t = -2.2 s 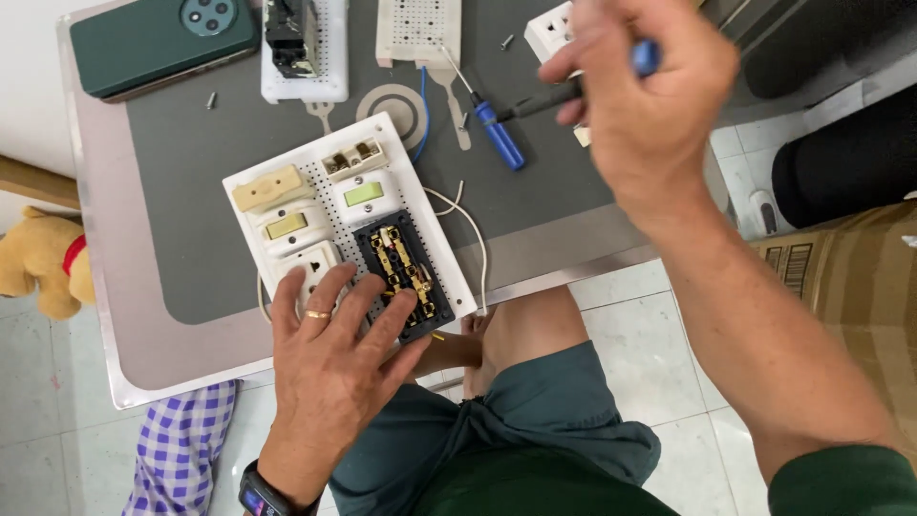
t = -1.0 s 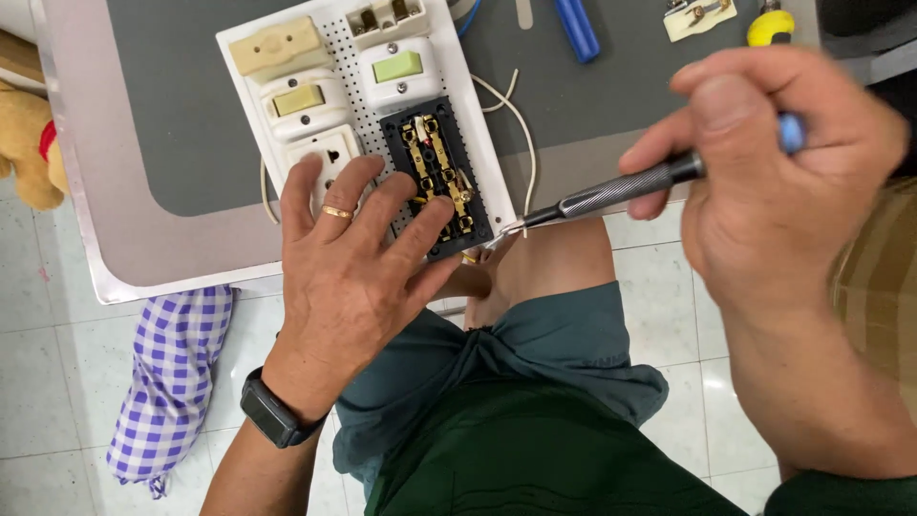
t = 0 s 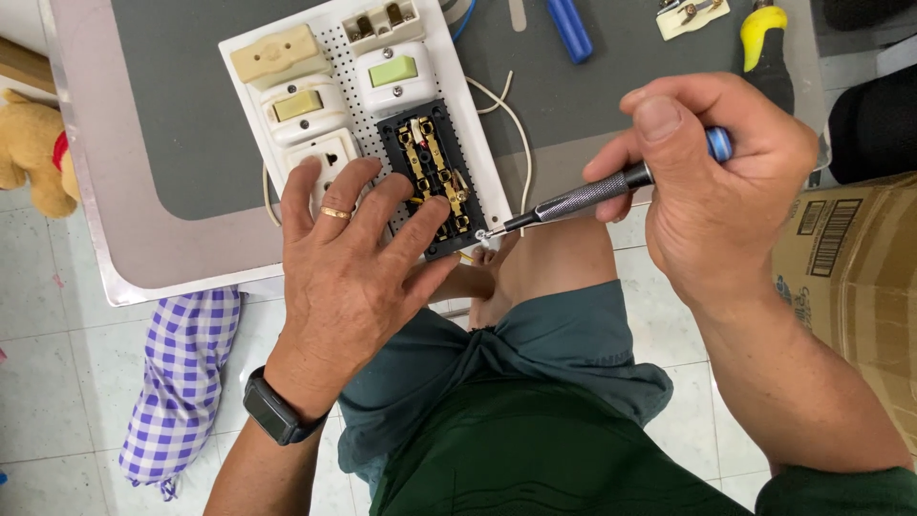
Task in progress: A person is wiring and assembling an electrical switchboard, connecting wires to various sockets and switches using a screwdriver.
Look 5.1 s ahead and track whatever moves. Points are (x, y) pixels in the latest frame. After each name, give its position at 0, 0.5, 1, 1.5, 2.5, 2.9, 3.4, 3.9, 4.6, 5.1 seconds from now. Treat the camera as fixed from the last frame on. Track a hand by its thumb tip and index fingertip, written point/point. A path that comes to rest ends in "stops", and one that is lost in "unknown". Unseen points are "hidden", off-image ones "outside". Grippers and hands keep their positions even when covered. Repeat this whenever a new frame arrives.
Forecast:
black precision screwdriver with blue cap: (613, 186) (606, 184) (608, 190) (600, 201) (588, 220) (528, 257) (504, 276) (539, 225) (539, 242) (544, 214)
small silver screw: (481, 235) (483, 231) (481, 228) (480, 233) (484, 229) (486, 240) (488, 256) (489, 251) (489, 240) (490, 236)
left hand: (454, 254)/(440, 201) (455, 255)/(441, 200) (455, 253)/(441, 200) (453, 256)/(441, 200) (480, 236)/(439, 203) (468, 250)/(442, 203) stops
right hand: (646, 109)/(630, 108) (636, 114)/(624, 114) (646, 124)/(631, 126) (630, 143)/(620, 140) (588, 166)/(590, 165) (512, 258)/(482, 221) (517, 258)/(482, 242) (504, 225)/(496, 192) (536, 237)/(572, 211) (509, 208)/(611, 187)

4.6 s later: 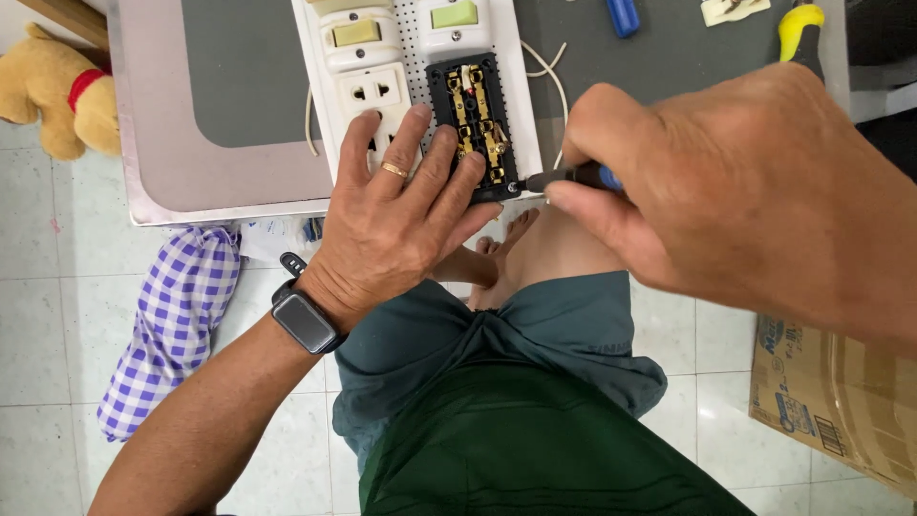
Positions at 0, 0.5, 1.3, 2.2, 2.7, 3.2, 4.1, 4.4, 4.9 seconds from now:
black precision screwdriver with blue cap: (570, 178) (576, 153) outside outside (590, 14) (544, 33) (519, 15) (460, 18) (464, 1)
small silver screw: hidden hidden outside outside (445, 42) (421, 56) (423, 74) (435, 79) (426, 72)
left hand: (491, 201)/(473, 154) (489, 199)/(472, 149) (470, 209)/(478, 139) (476, 208)/(469, 135) (480, 204)/(473, 139) (482, 207)/(476, 141) (450, 177)/(458, 128) (476, 241)/(482, 149) (481, 209)/(478, 141)
right hand: (566, 175)/(609, 145) (542, 147)/(647, 127) outside outside (605, 1)/outside (553, 33)/(555, 19) (513, 24)/(505, 18) outside/(485, 1) outside

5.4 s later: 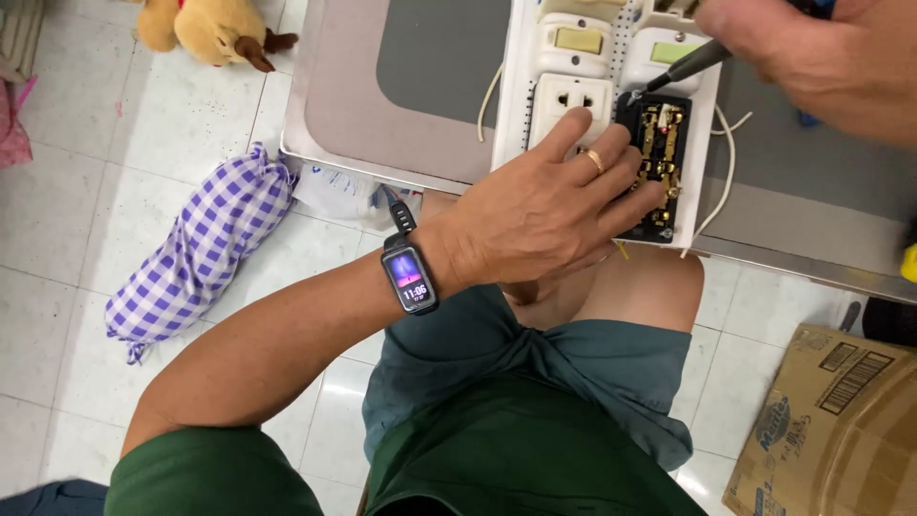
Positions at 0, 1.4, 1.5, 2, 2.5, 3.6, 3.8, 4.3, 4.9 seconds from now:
black precision screwdriver with blue cap: (712, 53) (727, 45) (759, 34) hidden hidden (745, 30) (755, 55) hidden hidden
left hand: (615, 237)/(659, 174) (629, 244)/(653, 180) (629, 246)/(653, 182) (632, 244)/(661, 188) (615, 269)/(658, 202) (631, 235)/(657, 203) (633, 234)/(661, 204) (627, 250)/(670, 208) (638, 106)/(643, 103)
right hand: (718, 21)/(734, 16) (726, 7)/(728, 1) (737, 32)/outside (729, 33)/(717, 3) (727, 42)/(748, 45) outside (751, 38)/outside (738, 36)/outside (777, 81)/outside

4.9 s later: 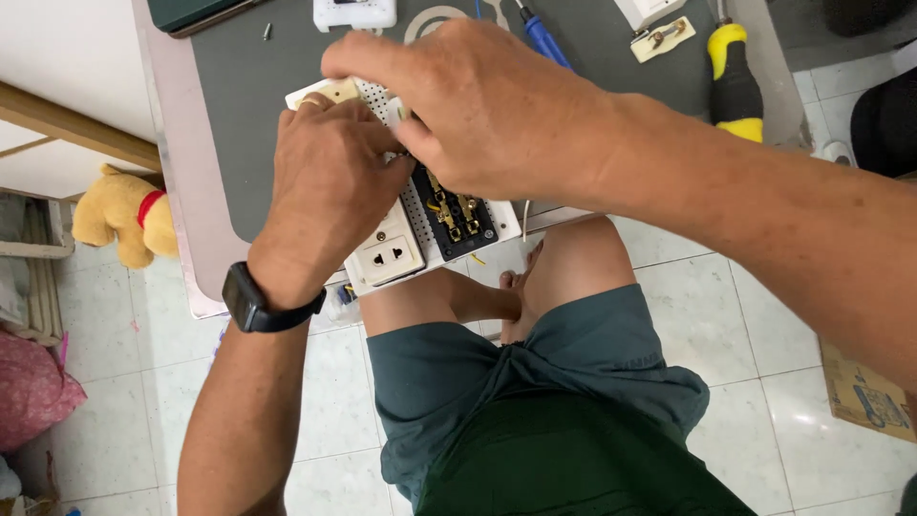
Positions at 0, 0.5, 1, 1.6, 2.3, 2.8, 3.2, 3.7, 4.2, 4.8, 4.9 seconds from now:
black precision screwdriver with blue cap: hidden (511, 94) (580, 129) (636, 191) (579, 182) (580, 160) (489, 121) (459, 126) (436, 121) (408, 115) (408, 114)
left hand: (397, 154)/(401, 149) (402, 146)/(393, 159) (410, 154)/(398, 170) (390, 168)/(391, 171) (415, 181)/(397, 192) (409, 178)/(406, 165) (402, 191)/(412, 162) (397, 193)/(404, 164) (410, 200)/(401, 159) (408, 195)/(399, 166) (406, 195)/(397, 167)
right hand: (415, 112)/(341, 67) (485, 71)/(503, 56) (604, 139)/(620, 71) (664, 223)/(667, 190) (606, 212)/(610, 181) (586, 195)/(601, 139) (463, 134)/(465, 68) (444, 132)/(438, 72) (351, 145)/(371, 125) (408, 107)/(417, 64) (377, 104)/(423, 59)

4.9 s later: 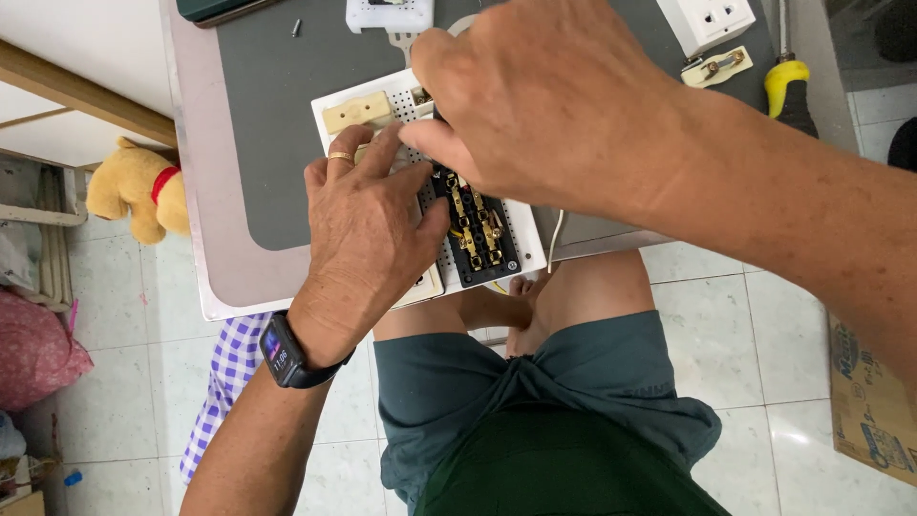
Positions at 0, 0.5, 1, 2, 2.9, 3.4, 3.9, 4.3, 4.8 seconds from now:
black precision screwdriver with blue cap: (447, 131) (447, 128) (446, 124) hidden hidden (489, 151) (472, 150) (455, 148) (437, 154)
left hand: (435, 206)/(428, 177) (439, 200)/(419, 196) (426, 213)/(429, 170) (536, 274)/(511, 221) (524, 289)/(514, 224) (533, 243)/(479, 219) (491, 204)/(462, 200) (510, 192)/(460, 202) (482, 206)/(457, 201)
right hand: (416, 118)/(467, 75) (412, 146)/(411, 105) (442, 119)/(434, 114) (428, 164)/(418, 146) (409, 153)/(383, 125) (468, 130)/(468, 104) (468, 144)/(423, 100) (442, 145)/(418, 118) (415, 144)/(441, 133)

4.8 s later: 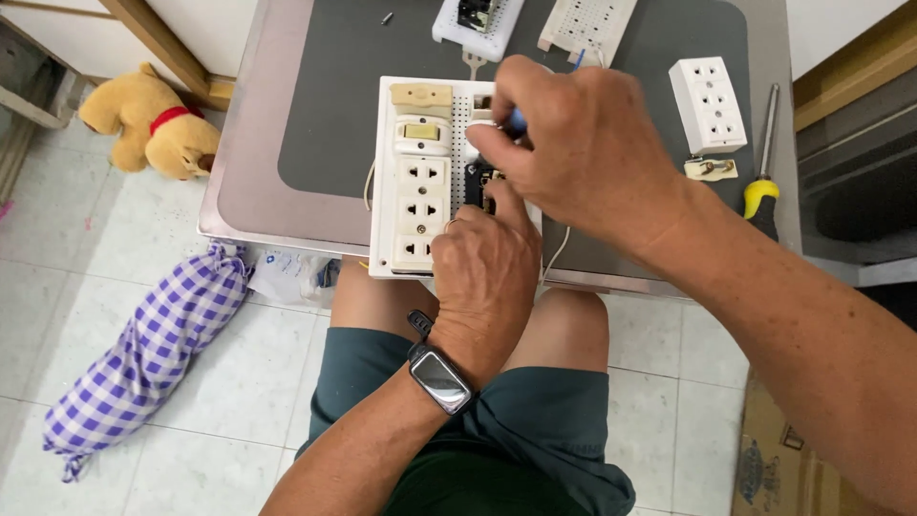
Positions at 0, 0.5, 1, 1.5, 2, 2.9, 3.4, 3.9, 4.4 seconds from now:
black precision screwdriver with blue cap: (503, 136) (493, 128) (510, 124) (497, 134) (498, 139) (508, 140) (513, 131) (532, 141) (520, 142)
left hand: (503, 211)/(484, 197) (500, 217)/(488, 186) (499, 218)/(488, 190) (499, 216)/(489, 189) (499, 212)/(483, 183) (504, 212)/(488, 181) (501, 226)/(485, 193) (520, 310)/(516, 255) (518, 315)/(528, 263)
right hand: (486, 122)/(517, 118) (495, 122)/(508, 84) (498, 98)/(557, 85) (505, 119)/(516, 81) (497, 131)/(483, 110) (514, 140)/(501, 114) (508, 118)/(547, 108) (528, 136)/(552, 115) (526, 137)/(522, 105)

